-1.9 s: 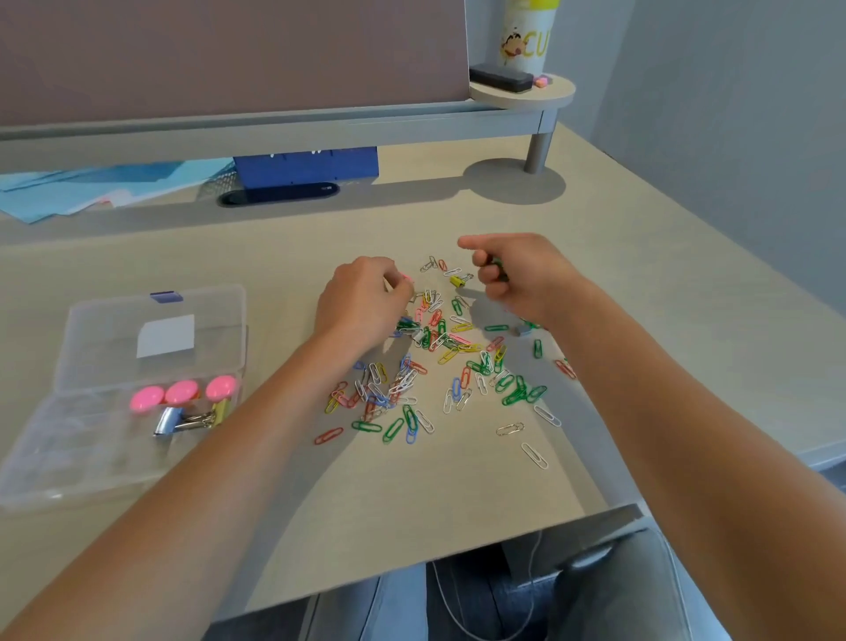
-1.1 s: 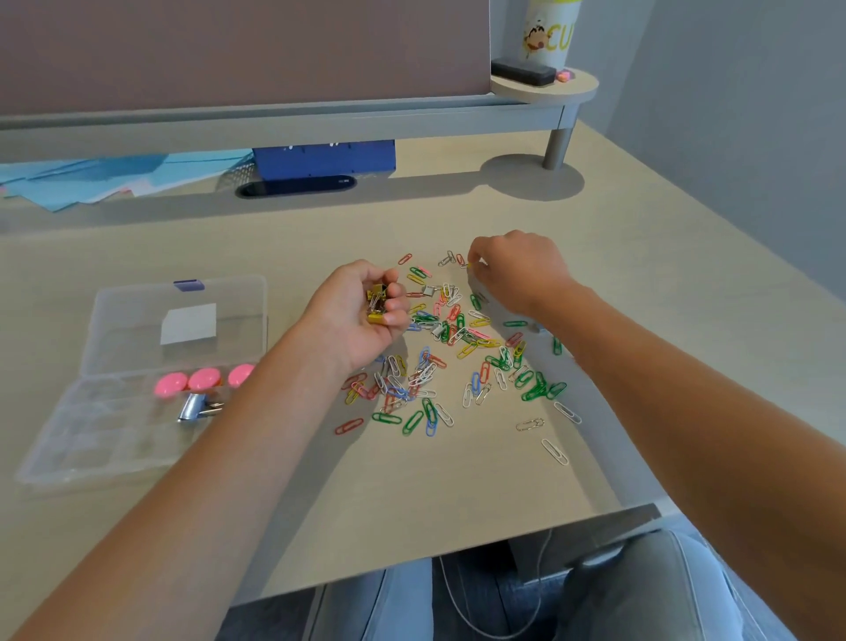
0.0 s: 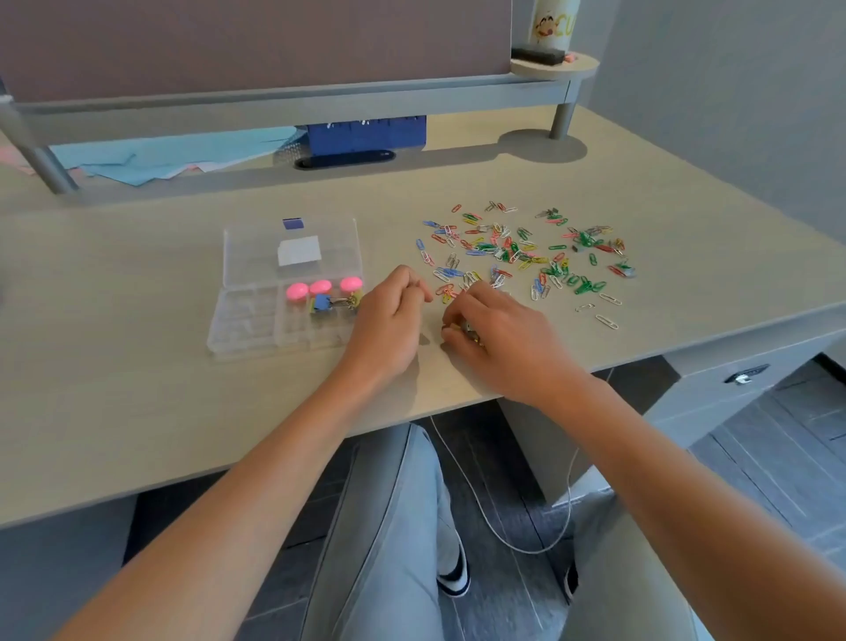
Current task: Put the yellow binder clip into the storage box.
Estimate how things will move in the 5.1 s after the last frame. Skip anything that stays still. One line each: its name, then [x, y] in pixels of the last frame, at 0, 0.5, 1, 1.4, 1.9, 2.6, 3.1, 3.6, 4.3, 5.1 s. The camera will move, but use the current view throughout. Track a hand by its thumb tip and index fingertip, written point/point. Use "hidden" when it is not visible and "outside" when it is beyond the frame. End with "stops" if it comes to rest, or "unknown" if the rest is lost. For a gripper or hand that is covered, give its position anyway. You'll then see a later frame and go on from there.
yellow binder clip: hidden hidden [477, 356] [444, 333] [398, 303] [361, 312] [360, 314] [361, 315] hidden hidden
blue binder clip: hidden hidden hidden [406, 326] [406, 326] hidden hidden hidden [410, 325] [359, 326]
left hand: [409, 290]/[428, 299] [416, 317]/[431, 297] [429, 351]/[426, 310] [399, 351]/[405, 322] [348, 369]/[332, 328] [347, 367]/[328, 322] [348, 369]/[327, 324] [348, 367]/[326, 322] [399, 344]/[393, 326] [353, 339]/[357, 318]
right hand: [447, 328]/[450, 319] [460, 337]/[468, 297] [483, 344]/[506, 330] [481, 346]/[499, 360] [399, 315]/[402, 301] [368, 304]/[362, 306] [366, 310]/[371, 305] [369, 310]/[377, 305] [431, 328]/[434, 302] [434, 287]/[426, 280]

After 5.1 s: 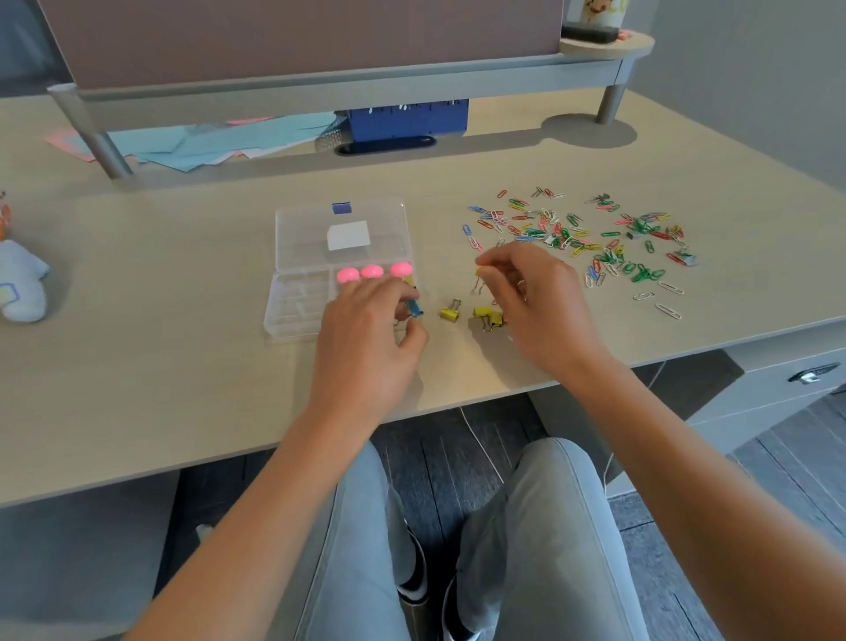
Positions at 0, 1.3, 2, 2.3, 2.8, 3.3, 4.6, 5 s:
yellow binder clip: [480, 275] [410, 305] hidden hidden hidden hidden hidden hidden
blue binder clip: [414, 308] [397, 344] [379, 322] [386, 307] [398, 303] [408, 302] [415, 309] [415, 309]
left hand: [409, 320]/[412, 299] [388, 356]/[398, 337] [376, 332]/[378, 306] [373, 313]/[386, 285] [380, 306]/[385, 264] [391, 331]/[382, 288] [412, 334]/[405, 299] [458, 338]/[456, 337]
right hand: [491, 269]/[481, 263] [413, 287]/[411, 290] [429, 278]/[427, 284] [434, 275]/[429, 276] [410, 296]/[406, 294] [415, 296]/[411, 294] [501, 286]/[484, 281] [509, 312]/[509, 292]

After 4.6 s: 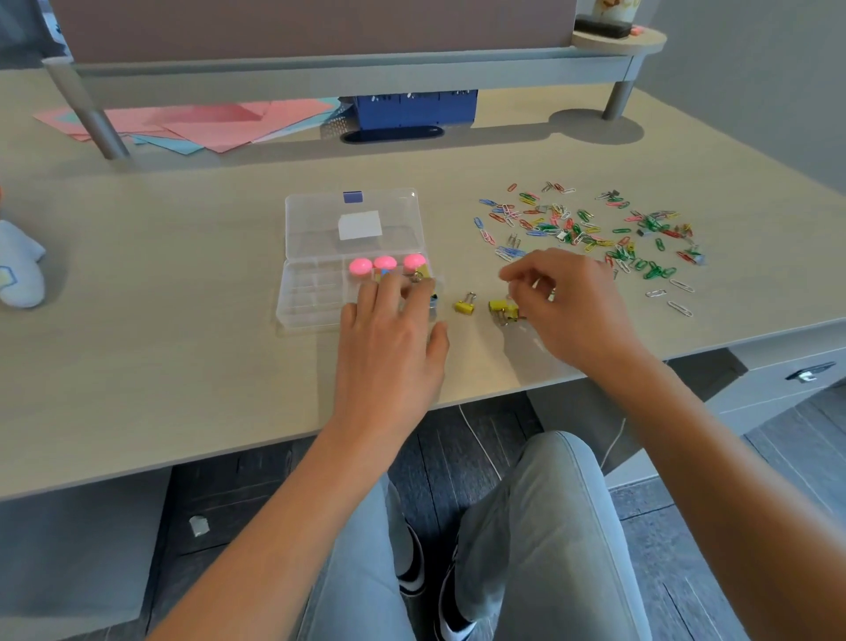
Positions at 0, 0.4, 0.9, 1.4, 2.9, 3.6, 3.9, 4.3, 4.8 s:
yellow binder clip: [464, 307] [470, 305] [466, 320] [441, 337] [392, 365] stops
yellow binder clip: [512, 313] [512, 313] [510, 307] [493, 273] [395, 315] stops
left hand: [431, 327]/[423, 291] [475, 332]/[473, 330] [471, 325]/[455, 323] [432, 344]/[433, 320] [388, 373]/[389, 356] stops
right hand: [521, 280]/[503, 275] [528, 307]/[527, 286] [509, 312]/[504, 295] [489, 283]/[483, 270] [410, 297]/[404, 305] [416, 294]/[410, 295] [418, 286]/[413, 284] [422, 280]/[413, 268] [409, 288]/[406, 275]

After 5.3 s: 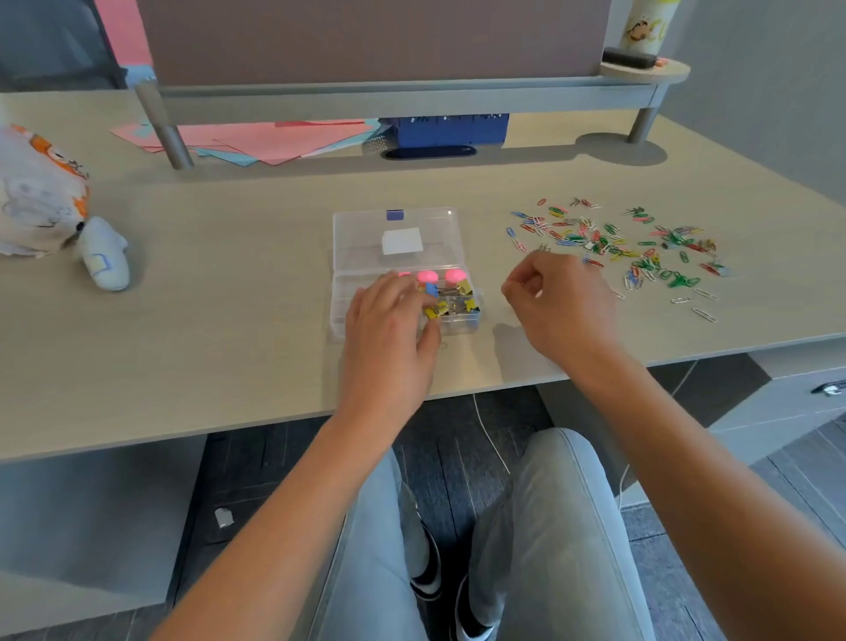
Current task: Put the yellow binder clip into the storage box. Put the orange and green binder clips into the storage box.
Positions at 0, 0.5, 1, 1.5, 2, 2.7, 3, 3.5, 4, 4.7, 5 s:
yellow binder clip: [525, 310] [525, 310] [519, 310] [495, 283] [440, 294] [440, 307] [439, 308] hidden hidden hidden hidden
orange binder clip: [562, 314] [562, 314] [562, 314] [562, 314] [562, 314] [562, 314] [562, 314] [562, 314] [566, 317] [550, 316] [537, 330]
silver-blue binder clip: [586, 313] [586, 313] [586, 313] [586, 313] [586, 313] [586, 313] [586, 313] hidden hidden [609, 325] [586, 308]
left hand: [428, 322]/[431, 305] [430, 310]/[434, 296] [425, 311]/[428, 305] [423, 336]/[420, 308] [422, 341]/[408, 292] [425, 338]/[416, 312] [425, 337]/[417, 315] [508, 335]/[501, 306] [560, 325]/[556, 315] [553, 316]/[534, 319] [530, 326]/[525, 321]
right hand: [518, 280]/[511, 284] [535, 309]/[533, 291] [525, 309]/[527, 297] [495, 284]/[489, 272] [444, 293]/[440, 286] [450, 300]/[440, 297] [453, 305]/[443, 306] [596, 304]/[584, 292] [592, 307]/[590, 301] [609, 325]/[618, 322] [590, 310]/[590, 303]

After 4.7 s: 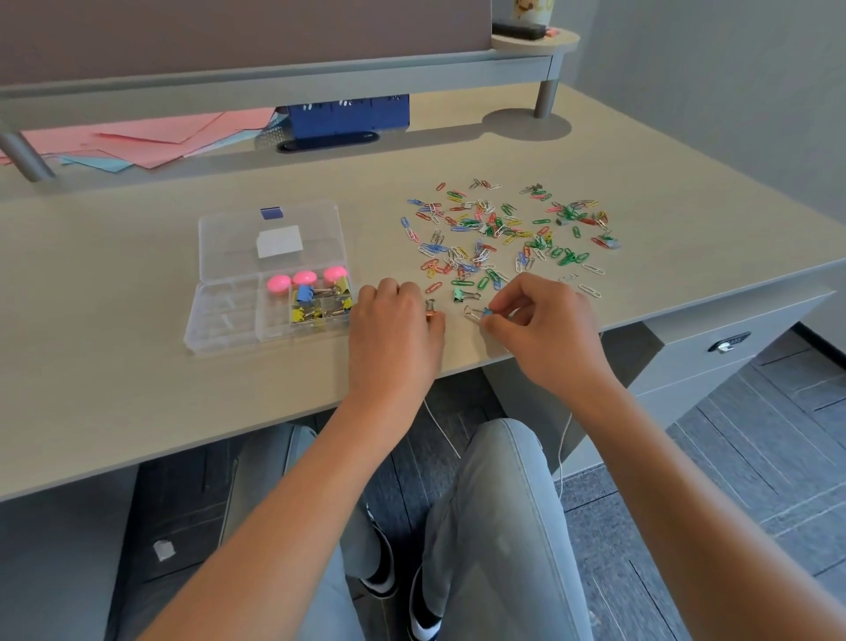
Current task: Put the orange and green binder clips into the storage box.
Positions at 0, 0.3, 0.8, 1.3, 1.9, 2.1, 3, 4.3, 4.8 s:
orange binder clip: [431, 311] [414, 327] [286, 365] [288, 376] [283, 379] [283, 379] [347, 346] [274, 328] [273, 320]
green binder clip: [459, 295] [459, 295] [459, 295] [459, 295] [459, 295] [459, 295] [459, 297] [372, 310] [292, 297]
silver-blue binder clip: [485, 315] [457, 301] [272, 297] [258, 330] [264, 333] [264, 332] hidden hidden hidden
left hand: [432, 310]/[416, 315] [403, 325]/[402, 319] [276, 376]/[275, 369] [276, 388]/[272, 382] [270, 389]/[268, 383] [271, 388]/[268, 385] [340, 358]/[337, 352] [258, 348]/[263, 327] [247, 361]/[241, 321]
right hand: [487, 314]/[494, 310] [466, 301]/[464, 294] [295, 290]/[297, 282] [284, 307]/[280, 312] [291, 310]/[285, 310] [297, 303]/[286, 305] [453, 300]/[453, 282] [369, 312]/[352, 305] [286, 300]/[285, 292]

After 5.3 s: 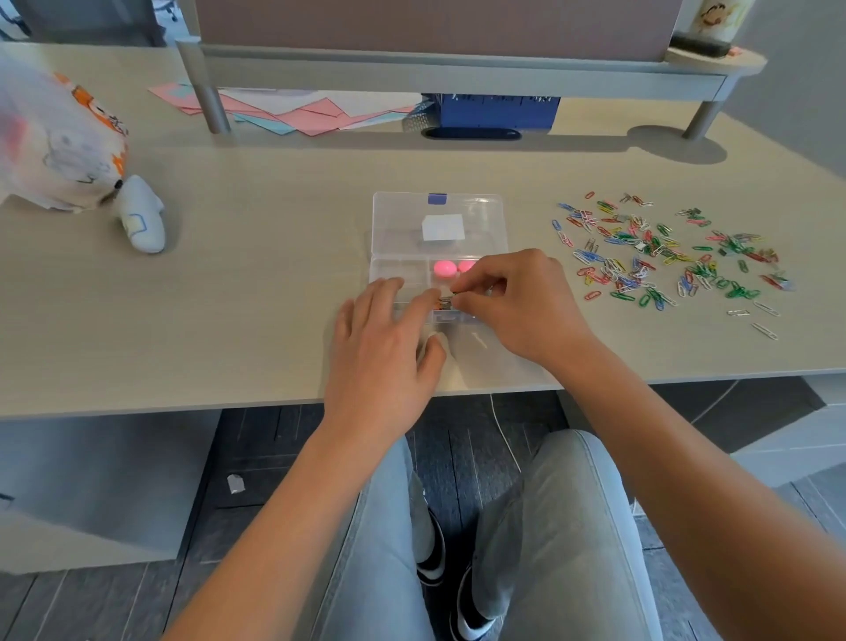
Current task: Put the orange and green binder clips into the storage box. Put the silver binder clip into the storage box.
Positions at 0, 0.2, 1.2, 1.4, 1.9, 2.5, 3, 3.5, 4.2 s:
left hand: [429, 338]/[426, 295] [429, 338]/[431, 302] [485, 328]/[453, 266] [534, 318]/[497, 247] [665, 273]/[636, 261] [648, 233]/[651, 244] [610, 171]/[608, 196] [592, 194]/[611, 199] [748, 233]/[773, 241]
right hand: [461, 298]/[455, 290] [465, 298]/[455, 296] [541, 307]/[542, 287] [610, 311]/[603, 299] [744, 290]/[729, 285] [726, 220]/[708, 223] [629, 211]/[620, 206] [640, 196]/[633, 204] outside

